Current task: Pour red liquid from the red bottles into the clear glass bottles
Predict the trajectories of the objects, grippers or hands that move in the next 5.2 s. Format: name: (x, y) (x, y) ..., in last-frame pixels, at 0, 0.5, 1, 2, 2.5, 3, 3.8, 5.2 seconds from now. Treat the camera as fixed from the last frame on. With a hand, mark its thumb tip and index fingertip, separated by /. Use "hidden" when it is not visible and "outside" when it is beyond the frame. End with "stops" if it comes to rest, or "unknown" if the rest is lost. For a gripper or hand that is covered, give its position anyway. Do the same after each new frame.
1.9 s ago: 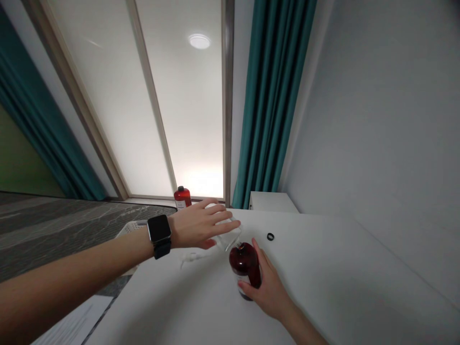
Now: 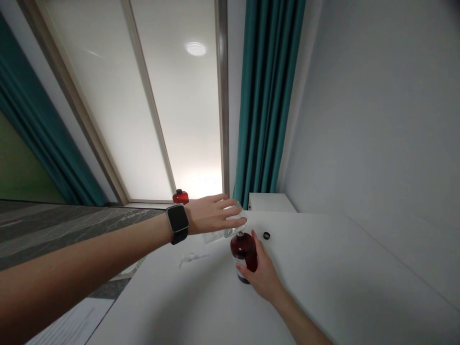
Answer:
left hand: (224, 216)/(245, 221) (224, 216)/(245, 221) (226, 216)/(241, 220) (226, 216)/(243, 222) (228, 217)/(245, 222) (230, 217)/(246, 224) (232, 220)/(246, 224) (234, 221)/(246, 227)

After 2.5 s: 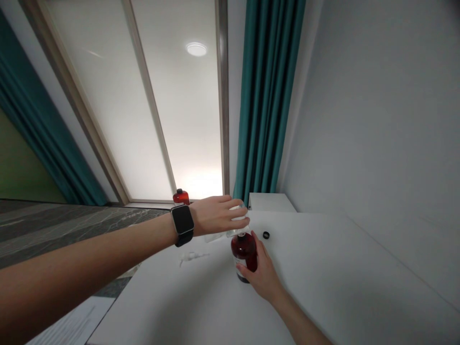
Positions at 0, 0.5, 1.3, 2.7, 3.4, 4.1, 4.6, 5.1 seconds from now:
left hand: (230, 217)/(247, 222) (232, 218)/(249, 224) (234, 220)/(249, 224) (236, 222)/(249, 228) (238, 223)/(247, 230) (239, 224)/(249, 232) (234, 221)/(249, 230) (223, 225)/(248, 218)

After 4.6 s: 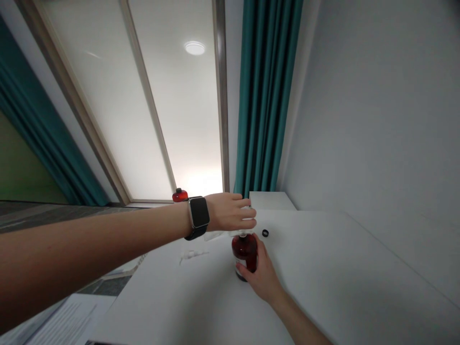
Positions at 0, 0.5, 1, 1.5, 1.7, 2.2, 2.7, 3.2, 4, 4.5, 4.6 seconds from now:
clear square bottle: (234, 224) (231, 222) (237, 221) (234, 222) (234, 223) (225, 228) (222, 251) (234, 264) stops
red bottle with white label: (244, 255) (248, 254) (254, 252) (256, 252) (256, 253) (257, 252) (252, 238) (245, 225) stops
white pump top with tube: (190, 255) (190, 255) (190, 255) (190, 255) (190, 255) (190, 255) (190, 255) (190, 255) (198, 252) (211, 228) (220, 232)
left hand: (238, 219)/(252, 226) (227, 223)/(251, 215) (234, 225)/(249, 212) (231, 233)/(236, 210) (232, 234)/(230, 213) (227, 239)/(218, 221) (217, 262)/(215, 239) (227, 285)/(226, 252) (194, 259)/(199, 249) (210, 232)/(219, 223) (217, 235)/(228, 226)
right hand: (240, 262)/(251, 233) (244, 263)/(254, 233) (250, 261)/(259, 232) (252, 262)/(260, 233) (253, 262)/(261, 233) (254, 261)/(262, 233) (250, 246)/(255, 224) (246, 232)/(248, 217) (253, 248)/(247, 244) (255, 247)/(248, 242) (256, 246)/(249, 240)

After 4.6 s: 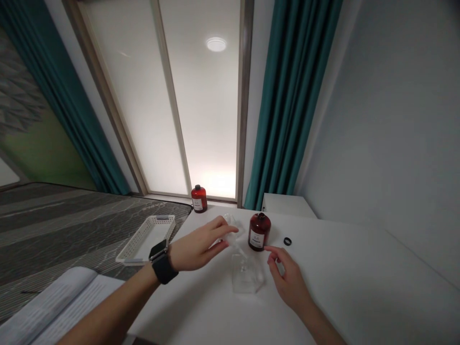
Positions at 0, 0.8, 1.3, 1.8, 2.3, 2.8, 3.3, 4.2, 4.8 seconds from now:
clear square bottle: (247, 274) (244, 272) (248, 272) (248, 273) (250, 271) (247, 270) (248, 275) (268, 277) (268, 277)
black bottle cap: (287, 241) (287, 241) (287, 241) (287, 241) (287, 241) (287, 241) (287, 241) (288, 239) (279, 210)
white pump top with tube: (231, 239) (246, 261) (248, 262) (248, 263) (250, 261) (250, 262) (251, 265) (268, 267) (268, 267)
left hand: (228, 242)/(241, 233) (237, 286)/(237, 252) (241, 287)/(241, 257) (240, 286)/(240, 257) (239, 285)/(240, 257) (243, 288)/(241, 258) (246, 293)/(245, 262) (256, 245)/(248, 218) (264, 240)/(257, 220)
right hand: (271, 258)/(264, 250) (257, 270)/(252, 244) (252, 268)/(244, 255) (268, 262)/(261, 242) (269, 262)/(266, 245) (249, 267)/(256, 241) (251, 270)/(254, 244) (285, 243)/(285, 229) (275, 211)/(274, 210)

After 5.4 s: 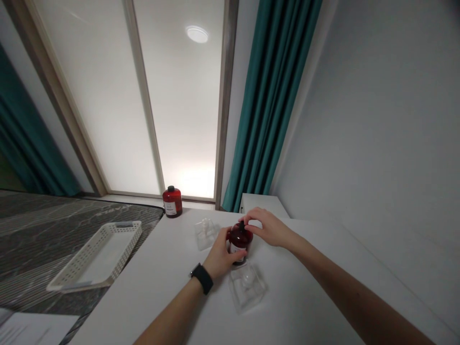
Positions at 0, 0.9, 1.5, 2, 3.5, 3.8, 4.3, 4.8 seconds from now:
red bottle with white label: (239, 243) (239, 244) (239, 244) (239, 243) (225, 219) (195, 207) (191, 206) (188, 205)
black bottle cap: (243, 223) (243, 225) (242, 225) (242, 224) (228, 204) (195, 193) (191, 192) (187, 191)
clear square bottle with pump: (206, 234) (206, 234) (206, 234) (206, 234) (205, 242) (184, 246) stops
left hand: (244, 252)/(238, 230) (245, 253)/(238, 231) (243, 253)/(237, 230) (244, 253)/(238, 231) (196, 253)/(197, 229) (170, 262)/(177, 232) (172, 263)/(179, 231) (173, 262)/(180, 229)
right hand: (246, 227)/(245, 228) (240, 227)/(245, 230) (244, 230)/(239, 225) (243, 230)/(240, 230) (225, 226)/(224, 212) (195, 214)/(196, 201) unknown

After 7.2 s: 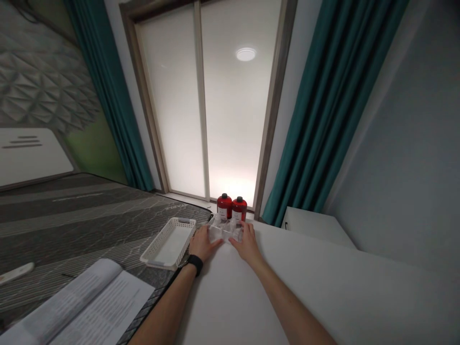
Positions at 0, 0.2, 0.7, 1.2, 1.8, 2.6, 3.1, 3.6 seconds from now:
right hand: (232, 238)/(237, 220) (231, 237)/(236, 220) (229, 241)/(241, 217) (295, 285)/(289, 261) (322, 310)/(309, 295) (320, 313)/(307, 298) stops

